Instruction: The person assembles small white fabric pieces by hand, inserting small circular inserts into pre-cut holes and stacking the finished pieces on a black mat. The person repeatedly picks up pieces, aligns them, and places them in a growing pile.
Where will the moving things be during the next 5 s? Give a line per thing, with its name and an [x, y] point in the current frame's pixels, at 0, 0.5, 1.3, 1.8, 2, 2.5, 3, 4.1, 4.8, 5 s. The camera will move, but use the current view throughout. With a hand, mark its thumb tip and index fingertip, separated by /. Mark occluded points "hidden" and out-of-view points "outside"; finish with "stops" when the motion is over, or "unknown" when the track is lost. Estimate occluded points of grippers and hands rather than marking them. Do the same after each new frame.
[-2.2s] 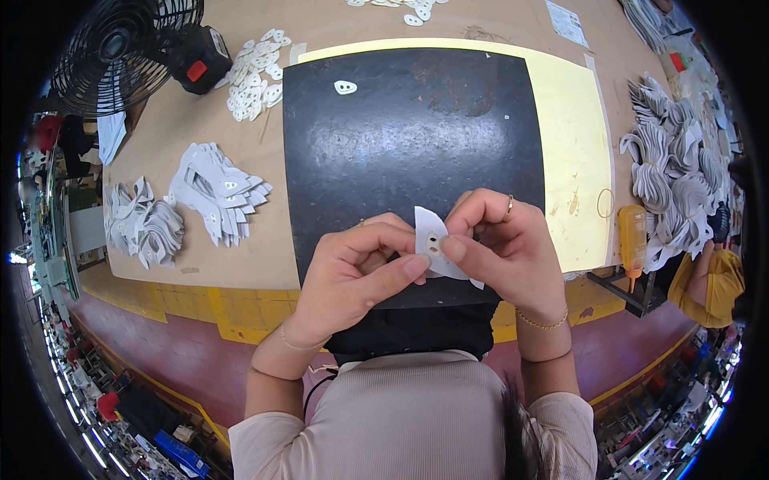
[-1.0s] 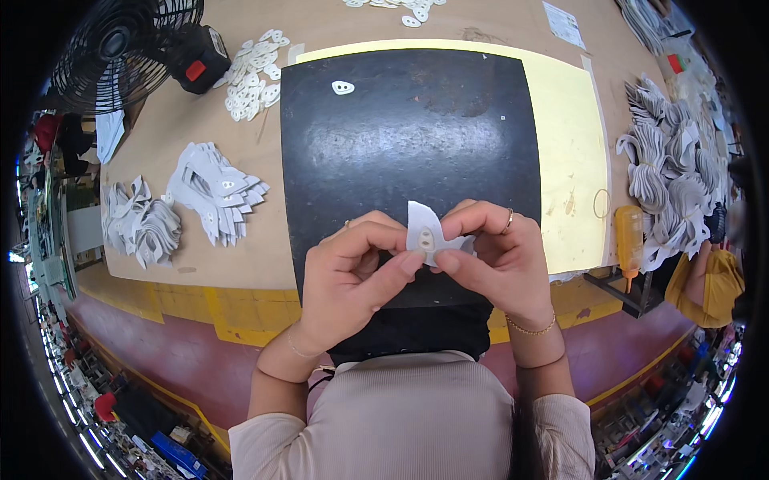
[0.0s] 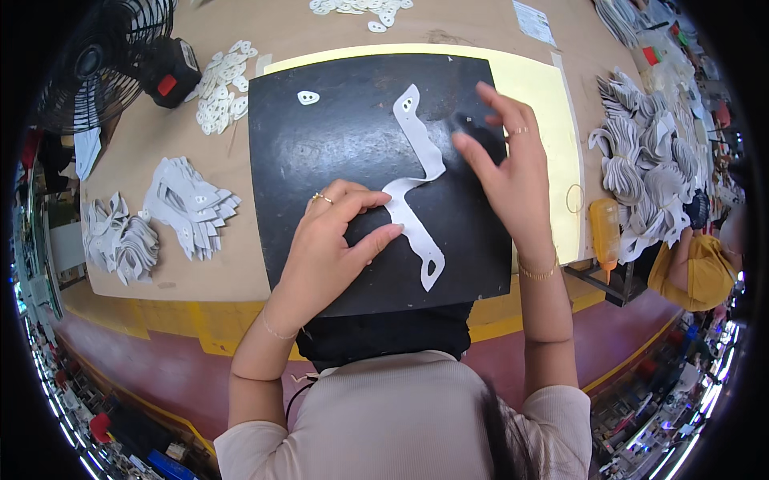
light grey V-shaped fabric piece: [406, 186] [392, 204] [429, 258] [426, 203] [424, 200] [425, 195] [412, 254] [415, 269] [406, 272] [407, 272]
small white two-hole insert: hidden hidden hidden hidden hidden hidden [301, 165] hidden [372, 239] [372, 238]
left hand: [390, 228]/[382, 201] [386, 233]/[361, 185] [370, 272]/[376, 227] [283, 207]/[273, 177] [224, 130]/[222, 123] [250, 108]/[248, 106] [292, 171]/[304, 147] [365, 295]/[366, 277] stops
right hand: [465, 135]/[476, 108] [410, 199]/[396, 183] [418, 255]/[397, 225] [377, 253]/[370, 241] [372, 246]/[364, 235] [373, 240]/[366, 231] [387, 229]/[378, 221] [391, 236]/[395, 229] stops

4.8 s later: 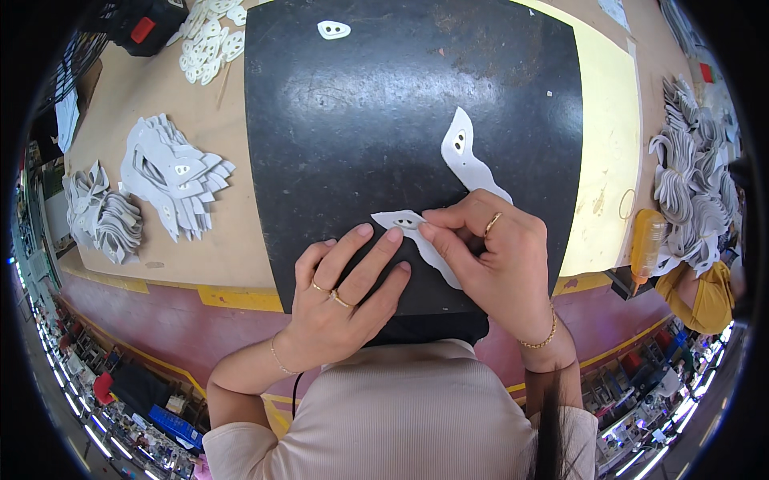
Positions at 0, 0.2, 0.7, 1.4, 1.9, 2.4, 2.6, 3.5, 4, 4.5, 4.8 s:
light grey V-shaped fabric piece: [445, 270] [445, 270] [444, 271] [448, 273] [444, 270] [444, 271] [455, 269] [461, 265] [462, 265] [447, 278] [449, 279]
left hand: [384, 287]/[397, 271] [385, 286]/[398, 270] [385, 286]/[396, 269] [389, 282]/[395, 268] [393, 283]/[398, 267] [399, 286]/[405, 273] [408, 284]/[404, 277] [410, 281]/[408, 284] [418, 283]/[421, 271] [407, 291]/[406, 282] [412, 290]/[409, 283]
right hand: [430, 228]/[435, 220] [430, 227]/[435, 219] [429, 228]/[434, 220] [428, 235]/[438, 222] [433, 231]/[435, 221] [431, 231]/[435, 222] [438, 226]/[446, 217] [438, 218]/[449, 213] [443, 217]/[451, 207] [439, 218]/[447, 207] [445, 215]/[457, 209]

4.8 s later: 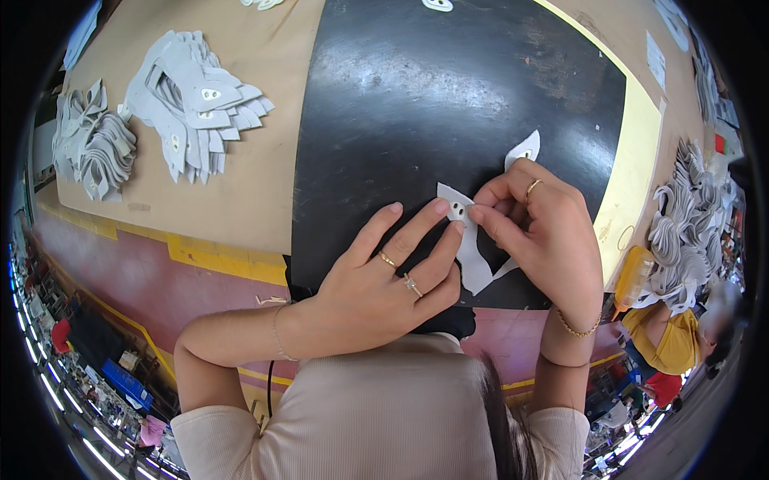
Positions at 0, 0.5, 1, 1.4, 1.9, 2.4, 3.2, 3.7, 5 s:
light grey V-shaped fabric piece: [476, 274] [477, 274] [473, 271] [492, 242] [483, 267] [486, 274] [489, 285] [486, 283] [461, 235]
small white two-hole insert: [458, 210] [457, 210] [474, 224] [491, 251] [492, 273] [497, 275] [495, 289] [493, 291] [506, 266]
left hand: [433, 279]/[434, 271] [430, 277]/[435, 271] [465, 245]/[464, 224] [482, 260]/[473, 273] [485, 281]/[467, 291] [489, 285]/[471, 297] [484, 297]/[466, 304] [481, 300]/[461, 308] [513, 251]/[493, 230]
right hand: [484, 211]/[497, 208] [482, 209]/[495, 206] [490, 228]/[495, 223] [522, 254]/[522, 239] [508, 283]/[519, 275] [510, 281]/[519, 269] [516, 288]/[508, 276] [505, 287]/[508, 274] [531, 262]/[520, 256]

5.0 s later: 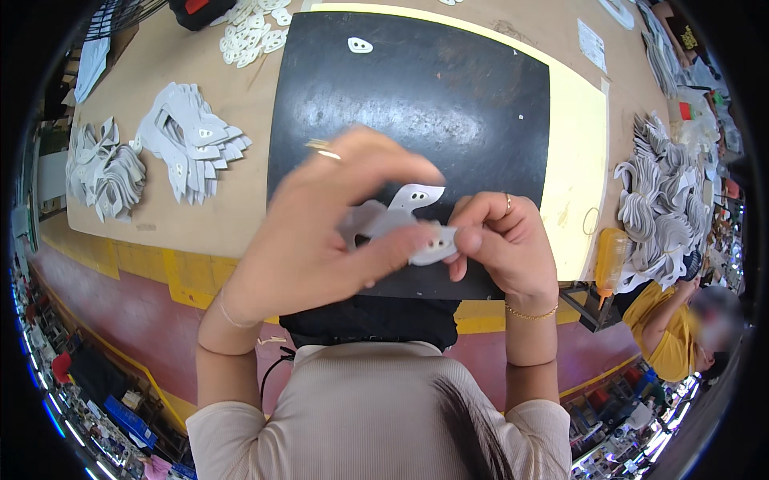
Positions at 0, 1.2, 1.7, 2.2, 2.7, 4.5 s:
light grey V-shaped fabric piece: [390, 222] [408, 212] [413, 216] [416, 224] [420, 230] [413, 221]
small white two-hole insert: [436, 244] [426, 240] [430, 250] [428, 248] [432, 263] [423, 250]
left hand: [417, 216]/[404, 206] [407, 240]/[395, 247] [413, 251]/[399, 252] [406, 242]/[405, 255] [414, 263]/[406, 257] [408, 257]/[393, 261]
right hand: [458, 236]/[448, 234] [443, 248]/[436, 240] [446, 254]/[445, 254] [444, 247]/[441, 241] [440, 258]/[440, 257] [425, 270]/[430, 257]

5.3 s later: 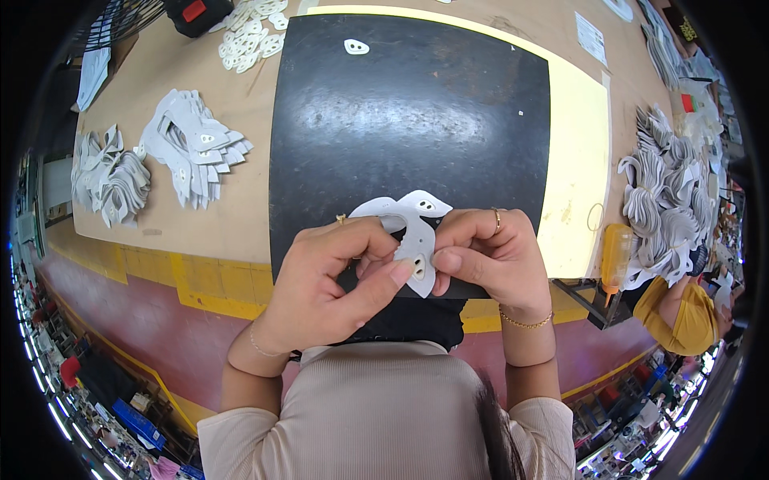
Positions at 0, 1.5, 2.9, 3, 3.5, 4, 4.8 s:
light grey V-shaped fabric piece: [412, 233] [414, 232] [419, 230] [419, 230] [423, 213] [439, 192] [446, 204]
small white two-hole insert: [418, 266] [415, 251] [420, 245] [421, 244] [419, 224] [452, 204] [447, 231]
left hand: [406, 267]/[384, 268] [397, 234]/[380, 209] [410, 255]/[398, 249] [408, 255]/[399, 247] [408, 239]/[401, 226] [418, 218]/[415, 187] [417, 230]/[424, 223]
right hand: [438, 258]/[429, 254] [431, 260]/[425, 244] [425, 261]/[433, 245] [423, 259]/[435, 246] [425, 240]/[440, 241] [440, 220]/[450, 221] [447, 242]/[452, 241]

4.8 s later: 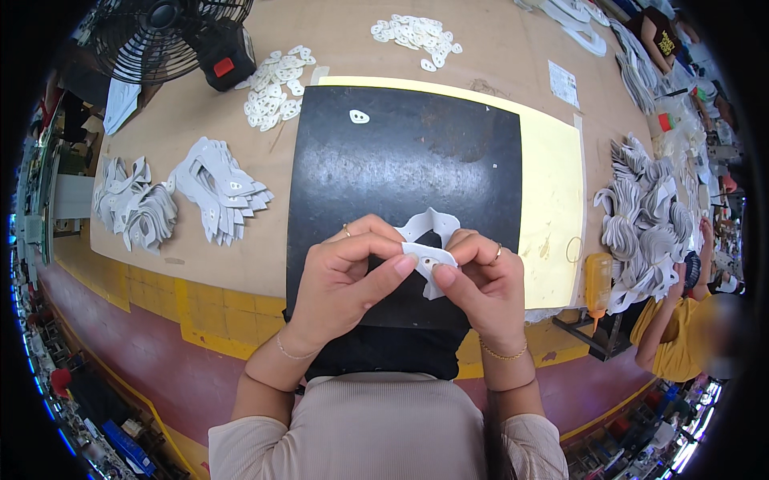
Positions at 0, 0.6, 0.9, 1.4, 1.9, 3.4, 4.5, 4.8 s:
light grey V-shaped fabric piece: [428, 244] [424, 244] [422, 244] [419, 246] [418, 246] [316, 269] [226, 193] [227, 189]
small white two-hole insert: [429, 264] [421, 256] [420, 259] [422, 247] [421, 248] hidden hidden hidden
left hand: [405, 264]/[411, 258] [401, 268]/[418, 253] [403, 269]/[416, 257] [411, 259]/[415, 248] [397, 250]/[404, 249] [294, 248]/[304, 243] [195, 189]/[202, 183] [209, 171]/[204, 169]
right hand: [430, 272]/[434, 272] [422, 264]/[427, 269] [419, 268]/[428, 275] [420, 258]/[425, 263] [419, 259]/[423, 255] [322, 254]/[326, 248] [207, 169]/[213, 138] [274, 178]/[268, 145]

